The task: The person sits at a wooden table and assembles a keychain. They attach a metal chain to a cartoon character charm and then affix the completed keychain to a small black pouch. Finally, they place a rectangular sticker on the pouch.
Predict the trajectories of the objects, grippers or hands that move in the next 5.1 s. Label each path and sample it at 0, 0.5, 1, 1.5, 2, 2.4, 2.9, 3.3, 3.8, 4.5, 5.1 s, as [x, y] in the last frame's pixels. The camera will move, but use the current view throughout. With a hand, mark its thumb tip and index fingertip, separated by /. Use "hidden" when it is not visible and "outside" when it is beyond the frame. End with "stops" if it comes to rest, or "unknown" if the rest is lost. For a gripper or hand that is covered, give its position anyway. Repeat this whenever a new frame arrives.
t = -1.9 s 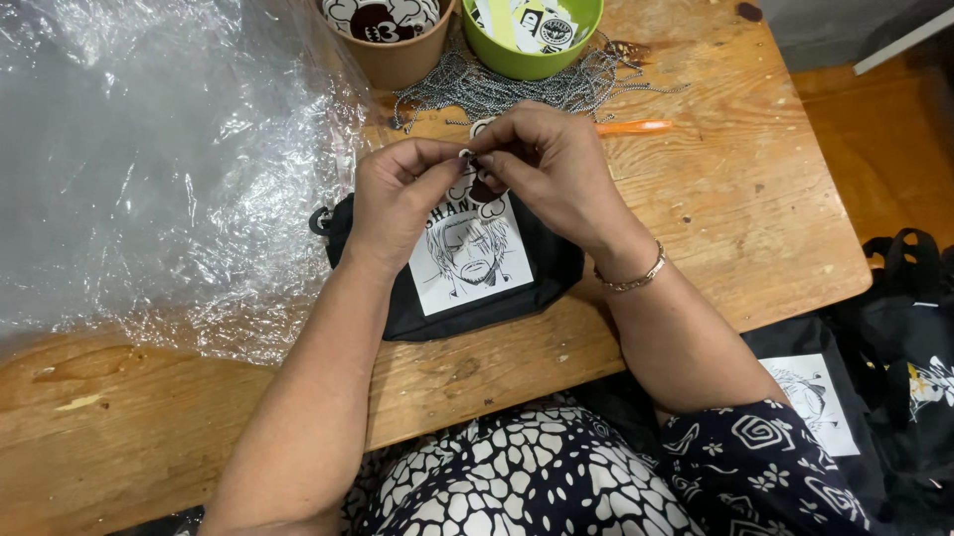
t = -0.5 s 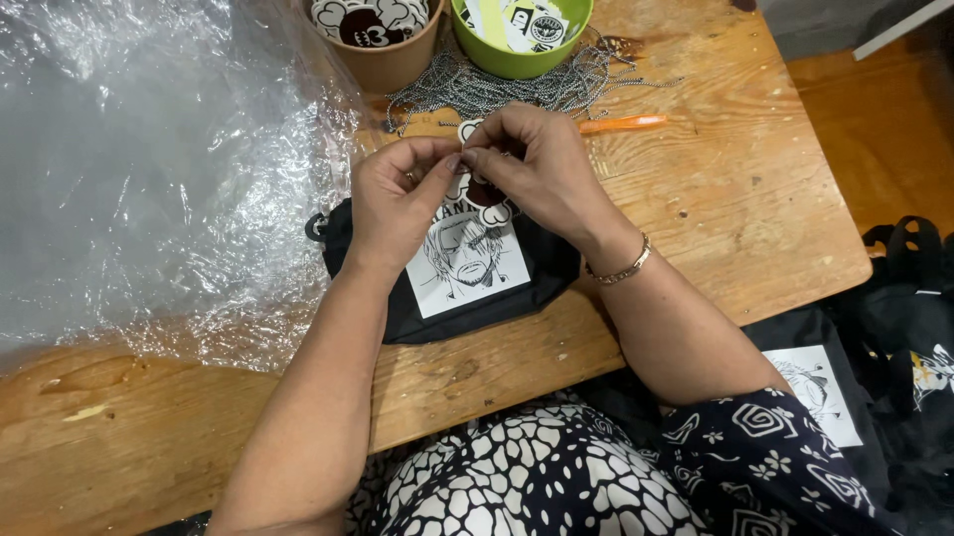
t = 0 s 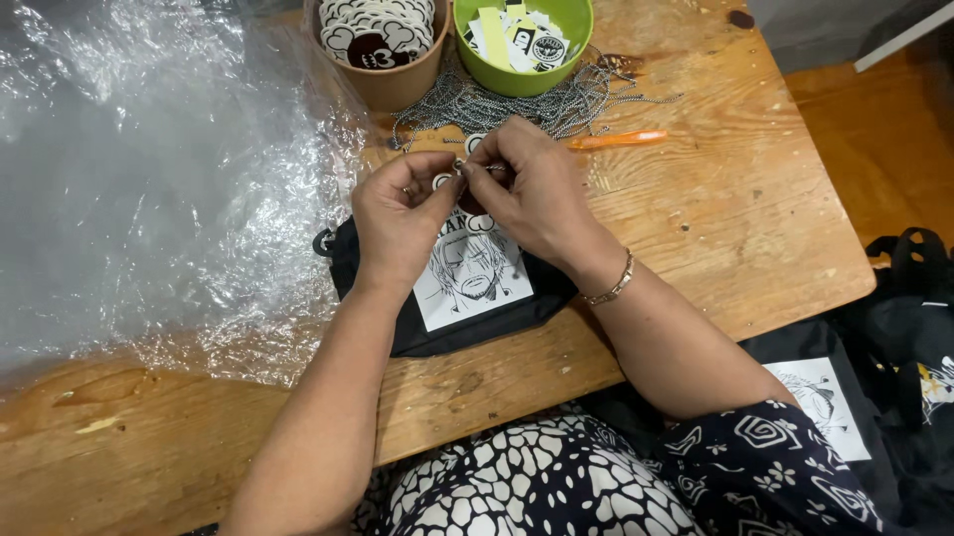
skull-and-crossbones cartoon charm: [473, 198] [477, 200] [479, 201] [477, 208] [476, 213] [476, 215] [476, 219] [478, 215] [476, 217] [451, 242] [464, 250]
short silver ball chain: [474, 167] [483, 171] [476, 167] [461, 172] [464, 174] [463, 175] [460, 179] [463, 179] [460, 178] [436, 181] [485, 192]
left hand: [464, 180]/[455, 152] [470, 181]/[453, 146] [469, 183]/[454, 145] [453, 178]/[457, 166] [465, 176]/[468, 168] [463, 177]/[470, 172] [438, 168]/[455, 170] [468, 186]/[474, 175] [450, 184]/[463, 185] [406, 157]/[402, 158] [428, 166]/[428, 165]
right hand: [468, 168]/[475, 163] [473, 167]/[484, 169] [473, 168]/[476, 158] [464, 174]/[462, 165] [466, 177]/[465, 164] [468, 177]/[470, 163] [459, 188]/[462, 173] [466, 178]/[467, 167] [461, 184]/[463, 172] [442, 221]/[431, 206] [506, 196]/[466, 169]

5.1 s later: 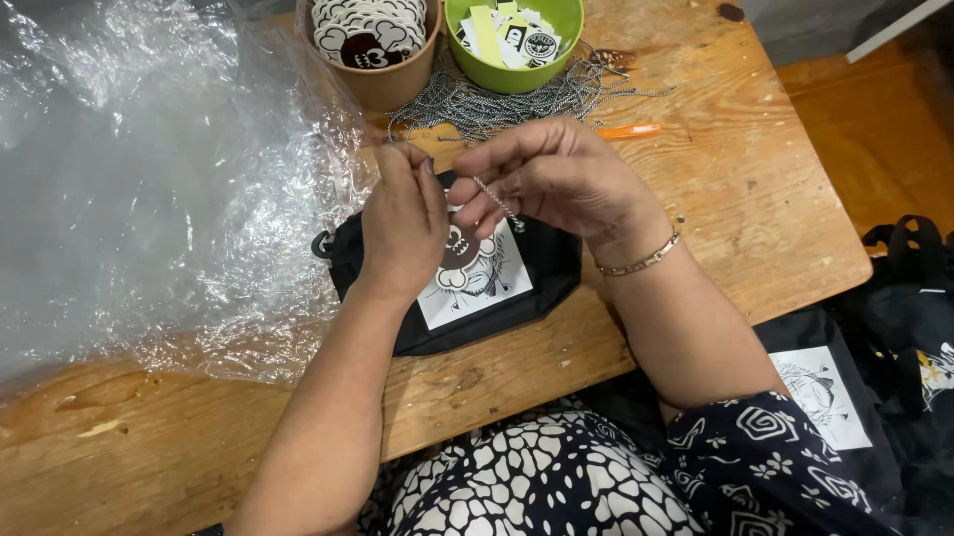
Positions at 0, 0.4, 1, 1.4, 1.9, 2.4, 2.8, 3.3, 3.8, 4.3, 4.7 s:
black pouch with white Shanks print: [459, 272] [459, 272] [459, 272] [459, 272] [459, 272] [464, 283] [467, 297] [472, 291] stops
skull-and-crossbones cartoon charm: [461, 247] [463, 247] [471, 238] [479, 234] [500, 248] [522, 243] [529, 227] [506, 233] stops
short silver ball chain: [480, 189] [473, 183] [466, 155] [473, 152] [486, 157] [503, 168] [515, 156] [481, 174] [477, 171] [476, 167] [476, 164]
left hand: [423, 164]/[423, 164] [436, 171]/[435, 170] [419, 160]/[426, 164] [466, 192]/[446, 154] [487, 227]/[468, 162] [453, 203]/[436, 190] [423, 234]/[408, 241] [442, 189]/[440, 173] [457, 179]/[447, 172] [450, 168]/[454, 175] [448, 180]/[456, 174]
right hand: [501, 192]/[460, 166] [487, 158]/[488, 149] [442, 177]/[442, 159] [448, 156]/[452, 156] [466, 141]/[470, 143] [493, 184]/[498, 188] [509, 173]/[510, 177] [475, 191]/[476, 190] stops

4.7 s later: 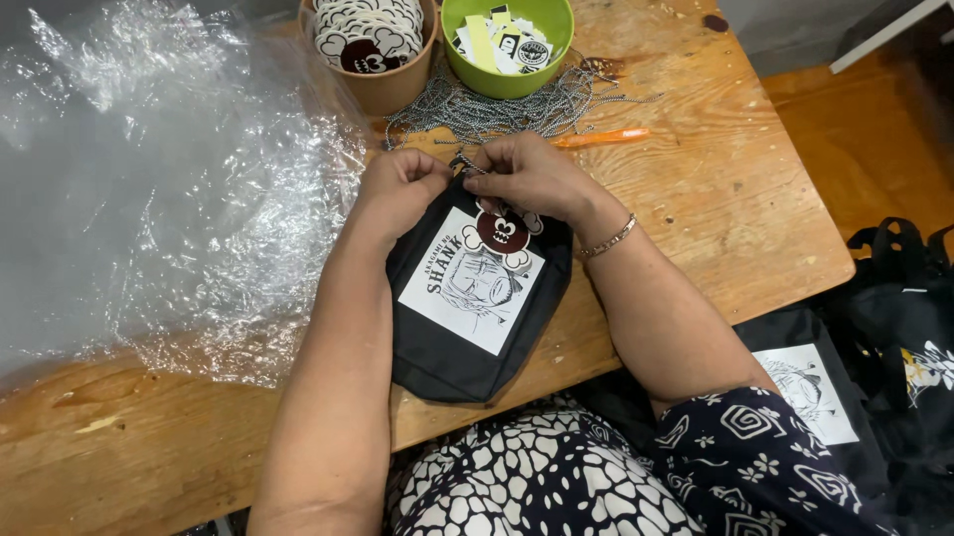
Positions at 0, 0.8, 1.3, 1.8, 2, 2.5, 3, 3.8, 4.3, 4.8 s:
left hand: [443, 182]/[452, 176] [447, 172]/[452, 172] [443, 163]/[446, 159] [427, 175]/[439, 167] [435, 177]/[445, 174] [453, 179]/[451, 173] [446, 182]/[446, 187] [441, 208]/[455, 189] [436, 201]/[452, 194] [436, 198]/[440, 196]
right hand: [467, 191]/[469, 190] [462, 171]/[465, 168] [471, 163]/[467, 157] [467, 167]/[464, 161] [467, 167]/[464, 163] [469, 168]/[468, 165] [475, 172]/[479, 170] [471, 171]/[475, 169] stops

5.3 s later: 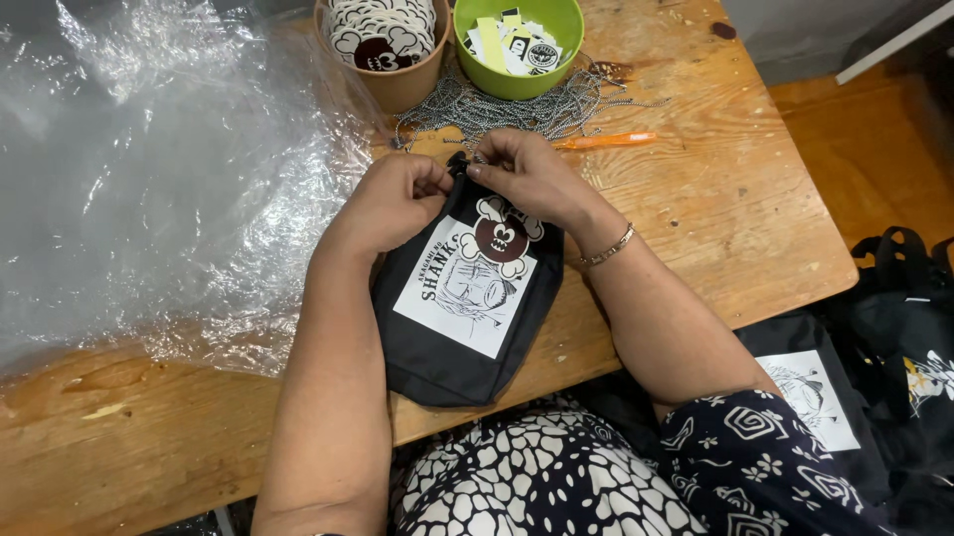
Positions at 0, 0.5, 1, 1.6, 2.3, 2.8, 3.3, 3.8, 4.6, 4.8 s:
skull-and-crossbones cartoon charm: [501, 237] [502, 234] [506, 233] [511, 239] [512, 240] stops
short silver ball chain: [475, 159] [478, 154] [473, 158] [470, 160] [470, 165] [460, 166] [463, 163] [461, 160] [456, 166] [454, 166]
left hand: [443, 201]/[455, 196] [436, 170]/[439, 161] [453, 166]/[456, 153] [458, 176]/[457, 157] [462, 179]/[465, 165] [461, 178]/[463, 164] [461, 180]/[460, 164] [464, 176]/[461, 163] [464, 180]/[464, 168] [465, 183]/[467, 168]
right hand: [473, 174]/[475, 171] [475, 169]/[479, 167] [466, 172]/[459, 158] [452, 180]/[462, 150] [464, 169]/[459, 160] [464, 169]/[458, 156] [466, 174]/[453, 154] [458, 174]/[458, 158] [460, 172]/[455, 165] [464, 168]/[457, 163]

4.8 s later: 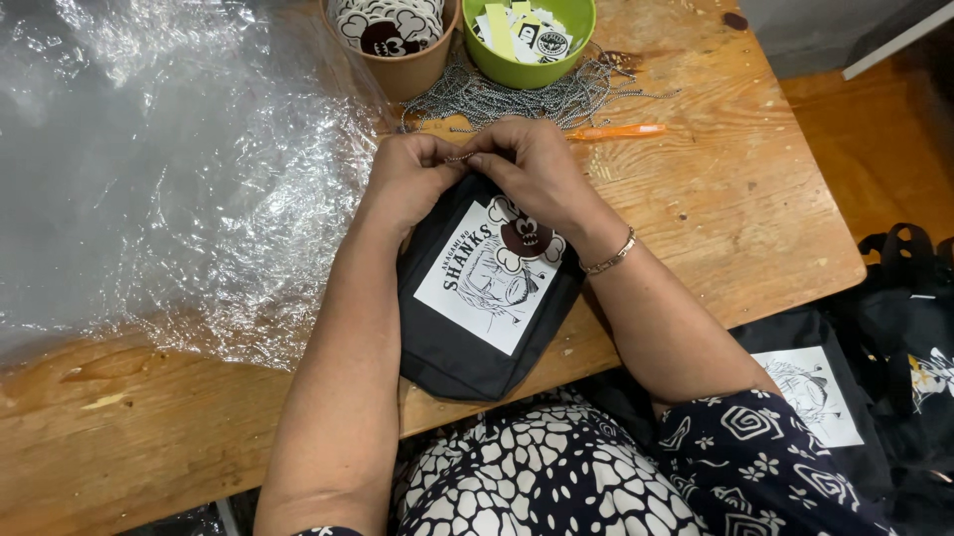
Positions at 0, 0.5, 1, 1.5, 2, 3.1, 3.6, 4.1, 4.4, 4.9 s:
right hand: [471, 158]/[464, 153] [466, 163]/[467, 153] [476, 167]/[468, 152] [484, 162]/[471, 141] [481, 170]/[452, 112] [481, 164]/[455, 105] [473, 165]/[459, 116] stops

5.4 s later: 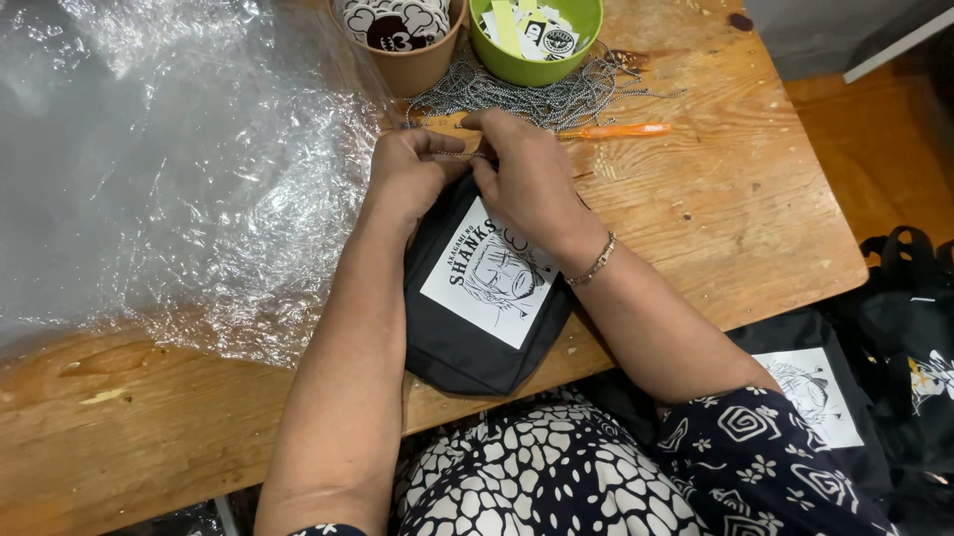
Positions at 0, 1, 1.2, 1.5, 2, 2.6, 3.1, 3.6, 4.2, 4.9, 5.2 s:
short silver ball chain: [465, 155] [464, 151] [464, 149] [468, 148] [462, 152] [471, 144] [467, 133] [477, 142] [478, 149] [470, 143] [462, 149]
left hand: [465, 165]/[461, 147] [467, 162]/[461, 144] [472, 158]/[462, 140] [470, 157]/[461, 140] [455, 153]/[450, 128] [450, 142]/[449, 120] [460, 140]/[458, 117] [475, 149]/[474, 146] [480, 169]/[477, 158] [460, 150]/[471, 140] [465, 141]/[457, 123]
right hand: [479, 160]/[463, 118] [472, 163]/[457, 137] [474, 162]/[460, 129] [472, 163]/[463, 124] [466, 163]/[460, 150] [485, 141]/[493, 155] [478, 159]/[464, 160] [475, 149]/[477, 148] [474, 155]/[478, 150] [481, 150]/[475, 150] [471, 151]/[464, 151]

